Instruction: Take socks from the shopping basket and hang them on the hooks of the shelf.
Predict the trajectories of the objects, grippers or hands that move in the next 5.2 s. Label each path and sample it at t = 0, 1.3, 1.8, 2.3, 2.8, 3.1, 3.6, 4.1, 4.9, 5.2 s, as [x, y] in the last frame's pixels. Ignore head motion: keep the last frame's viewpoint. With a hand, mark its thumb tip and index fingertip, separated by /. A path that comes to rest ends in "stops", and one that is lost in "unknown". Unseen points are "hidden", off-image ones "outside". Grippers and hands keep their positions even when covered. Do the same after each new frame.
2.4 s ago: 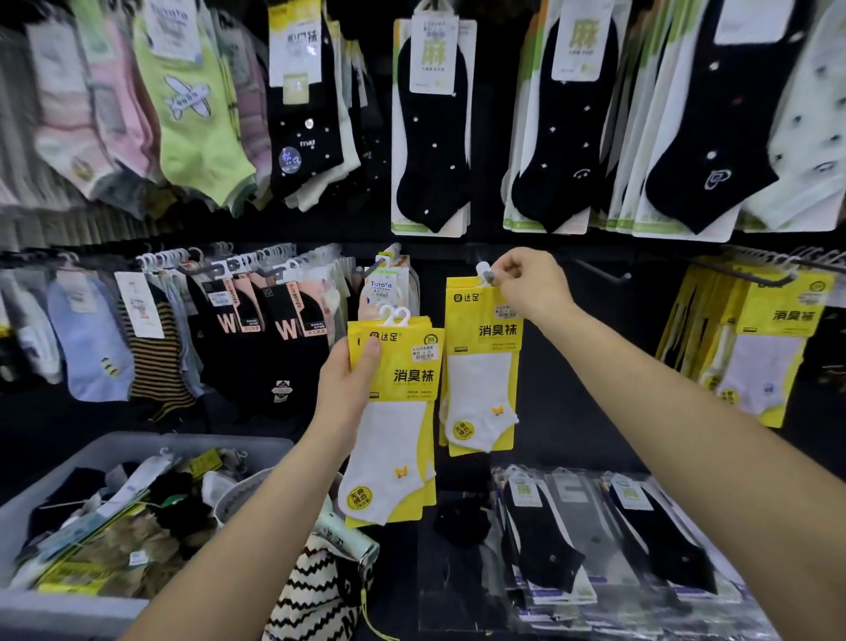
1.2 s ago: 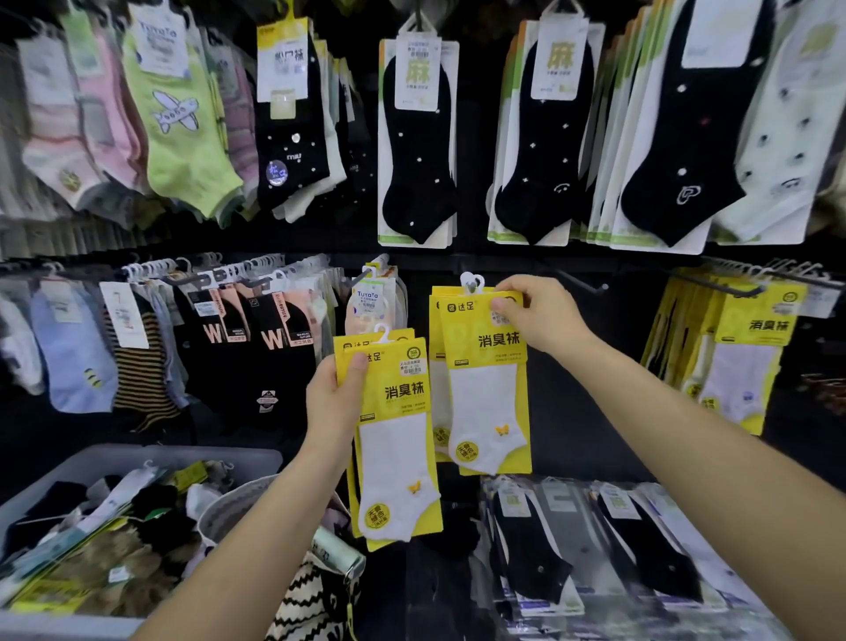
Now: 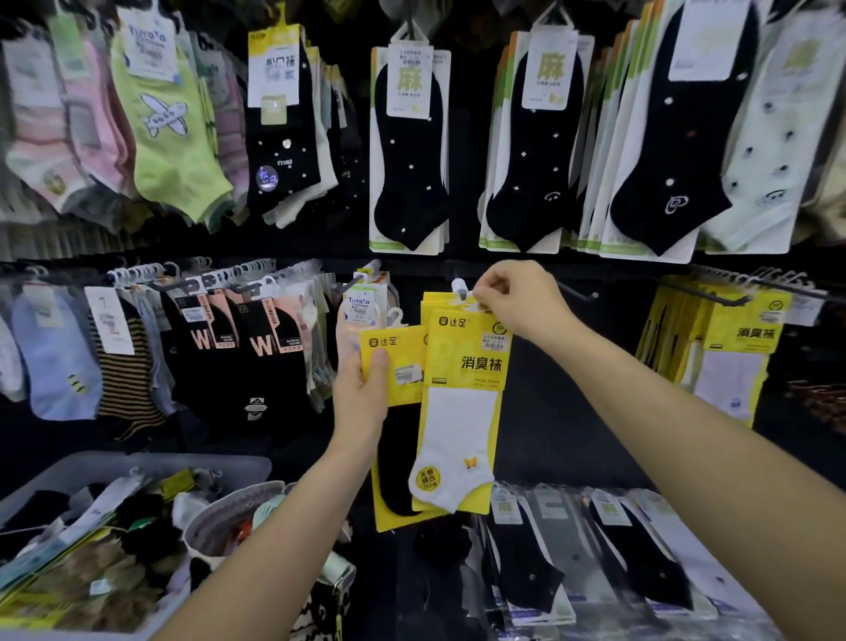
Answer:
plain black socks on yellow card: [398, 430] [458, 445] [450, 392] [463, 388] [451, 396] [463, 394] [471, 409] [478, 418] [458, 384] [459, 385]
left hand: [377, 348]/[392, 352] [455, 352]/[459, 356] [429, 348]/[410, 339] [440, 347]/[423, 337] [430, 339]/[422, 336] [437, 340]/[435, 339] [447, 348]/[444, 346] [449, 353]/[446, 352] [430, 348]/[416, 340] [447, 352]/[433, 333]
right hand: [476, 285]/[474, 293] [482, 315]/[483, 327] [470, 285]/[468, 299] [475, 296]/[469, 300] [468, 299]/[467, 300] [475, 278]/[470, 285] [481, 290]/[480, 299] [486, 294]/[488, 301] [467, 284]/[468, 282] [485, 337]/[508, 313]

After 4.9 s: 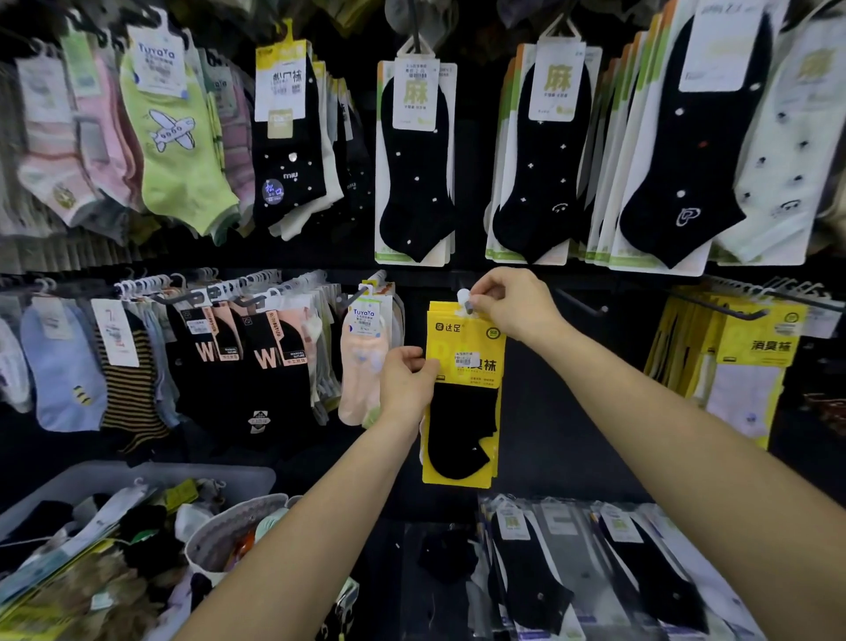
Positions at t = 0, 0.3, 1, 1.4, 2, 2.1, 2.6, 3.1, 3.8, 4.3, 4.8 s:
left hand: [434, 361]/[420, 352] [451, 365]/[438, 345] [448, 426]/[429, 399] outside outside outside outside outside outside outside outside
right hand: [472, 296]/[473, 294] [491, 350]/[513, 325] [498, 434]/[512, 400] outside outside outside outside outside outside outside outside

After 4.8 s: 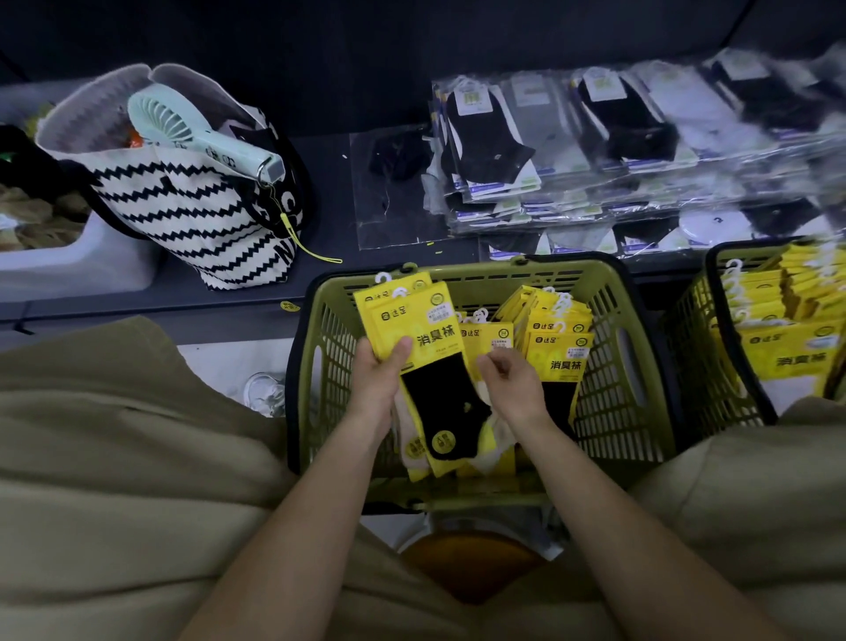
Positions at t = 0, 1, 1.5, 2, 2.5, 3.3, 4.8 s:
black socks with emblem on yellow card: [434, 377] [399, 353] hidden hidden hidden hidden hidden
cream socks on yellow card: [488, 390] [488, 391] [445, 268] [429, 236] [468, 110] outside hidden
black socks with emblem on yellow card: hidden hidden hidden hidden [359, 139] outside outside
left hand: [403, 341]/[395, 333] [384, 320]/[375, 308] [396, 204]/[395, 199] [410, 112]/[416, 115] outside unknown
right hand: [483, 358]/[490, 361] [497, 343]/[496, 324] [467, 187]/[472, 170] [458, 101]/[499, 78] outside outside outside

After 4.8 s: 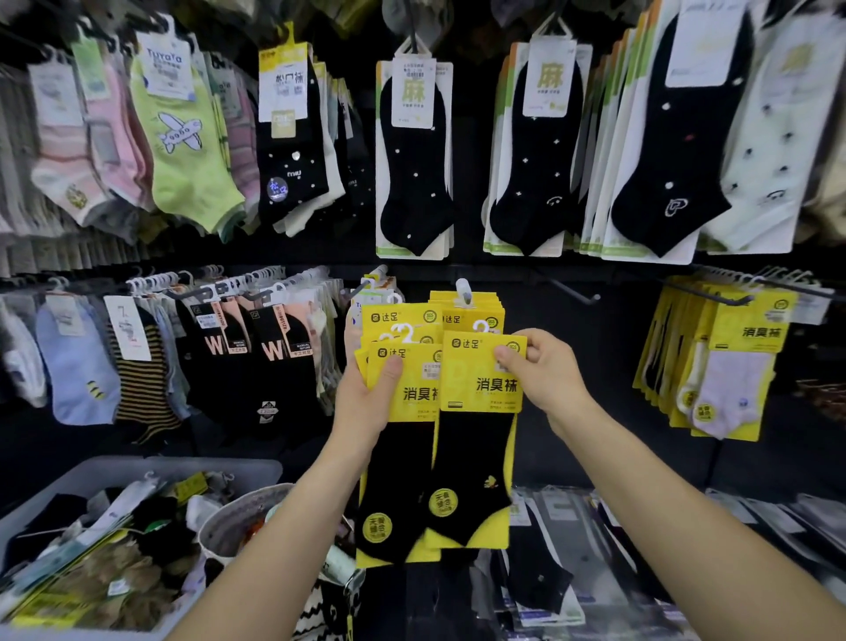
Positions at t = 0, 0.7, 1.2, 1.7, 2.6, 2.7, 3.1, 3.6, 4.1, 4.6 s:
beige socks on yellow card: hidden hidden hidden [341, 470] [390, 469] [400, 470] [398, 457] [390, 468] [356, 449] [374, 446]
black socks with emblem on yellow card: hidden hidden hidden [389, 429] [437, 436] [449, 441] [455, 440] [445, 448] [473, 391] [469, 389]
black socks with emblem on yellow card: [475, 439] [470, 397] [489, 407] [489, 407] hidden hidden hidden hidden hidden hidden
black socks with emblem on yellow card: [397, 452] [358, 445] [406, 451] [498, 427] [427, 404] stops
left hand: [392, 355]/[390, 339] [354, 347]/[353, 336] [406, 347]/[398, 329] [354, 339]/[370, 339] [404, 338]/[419, 335] [415, 343]/[426, 336] [417, 364]/[412, 345] [415, 376]/[416, 360] [337, 374]/[344, 367] [358, 365]/[363, 362]
right hand: [498, 343]/[502, 340] [479, 316]/[490, 313] [442, 356]/[465, 368] [513, 335]/[514, 335] [441, 345]/[470, 346] [447, 349]/[469, 349] [462, 352]/[479, 357] [469, 331]/[466, 341] [472, 279]/[471, 291] [475, 282]/[486, 286]

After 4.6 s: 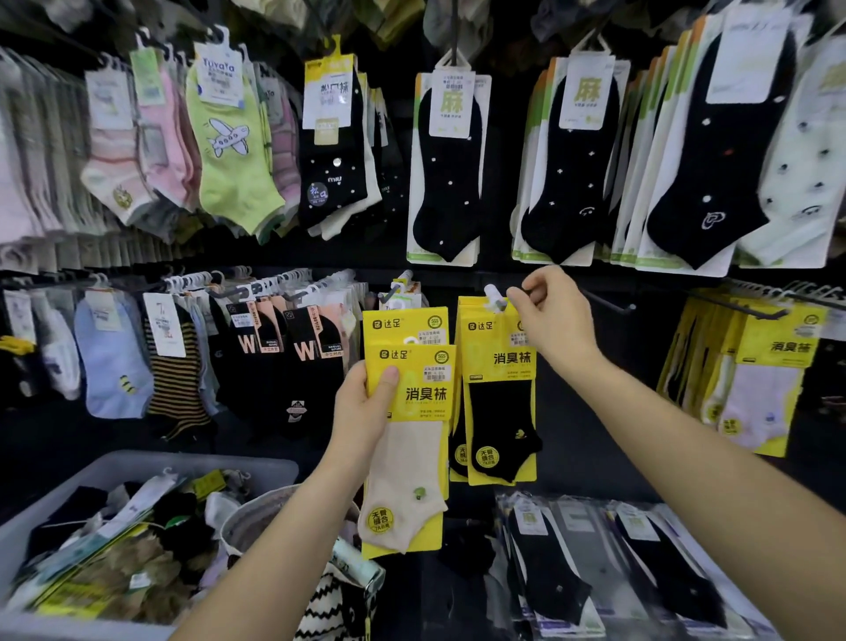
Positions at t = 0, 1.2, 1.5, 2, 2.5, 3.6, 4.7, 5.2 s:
beige socks on yellow card: [406, 447] [492, 451] [512, 401] [515, 408] hidden hidden hidden hidden
gray socks on yellow card: hidden [426, 459] [394, 434] [446, 439] [494, 424] [487, 410] [482, 405] [473, 408]
left hand: [392, 367]/[397, 364] [451, 386]/[460, 385] [383, 376]/[394, 386] [452, 378]/[466, 386] [488, 357]/[496, 370] [492, 359]/[489, 345] [481, 330]/[481, 320] outside/[455, 623]
right hand: [509, 288]/[519, 293] [524, 323]/[524, 335] [517, 290]/[513, 302] [509, 300]/[508, 313] [526, 296]/[521, 308] [503, 377]/[519, 348] [503, 342]/[511, 318] outside

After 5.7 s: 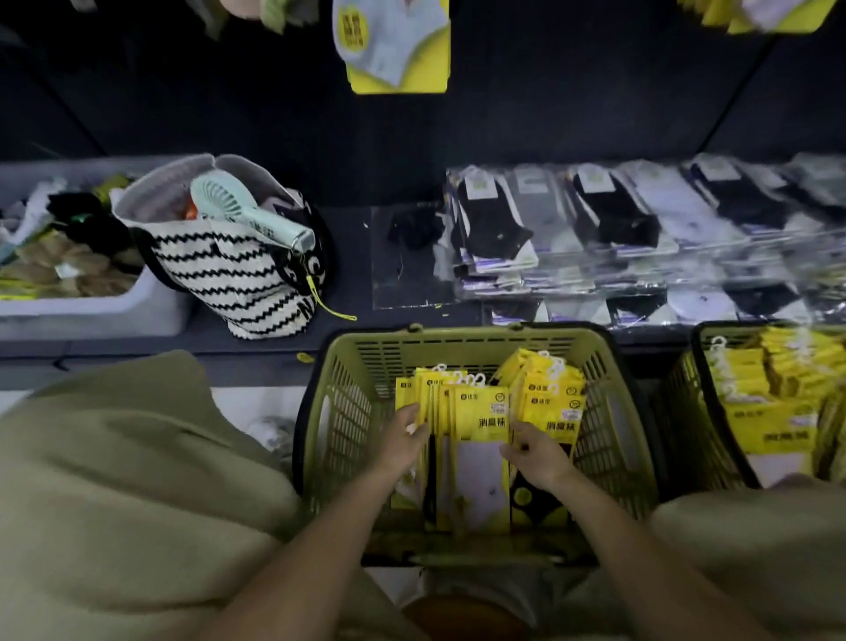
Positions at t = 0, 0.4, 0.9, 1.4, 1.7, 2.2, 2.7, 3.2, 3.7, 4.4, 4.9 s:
lilac socks on yellow card: [478, 456] [478, 456] [481, 442] [464, 438] [461, 403] [438, 310] [404, 17] outside outside outside hidden
lilac socks on yellow card: hidden hidden hidden hidden hidden hidden [349, 120] outside outside outside outside
left hand: [427, 422]/[416, 403] [463, 426]/[425, 393] [478, 416]/[445, 401] [449, 414]/[435, 402] [451, 375]/[435, 359] [426, 253]/[423, 245] outside outside outside outside outside
right hand: [497, 442]/[511, 419] [497, 450]/[506, 430] [492, 446]/[503, 431] [478, 420]/[497, 407] [466, 366]/[490, 362] [471, 255]/[476, 253] outside outside outside outside outside

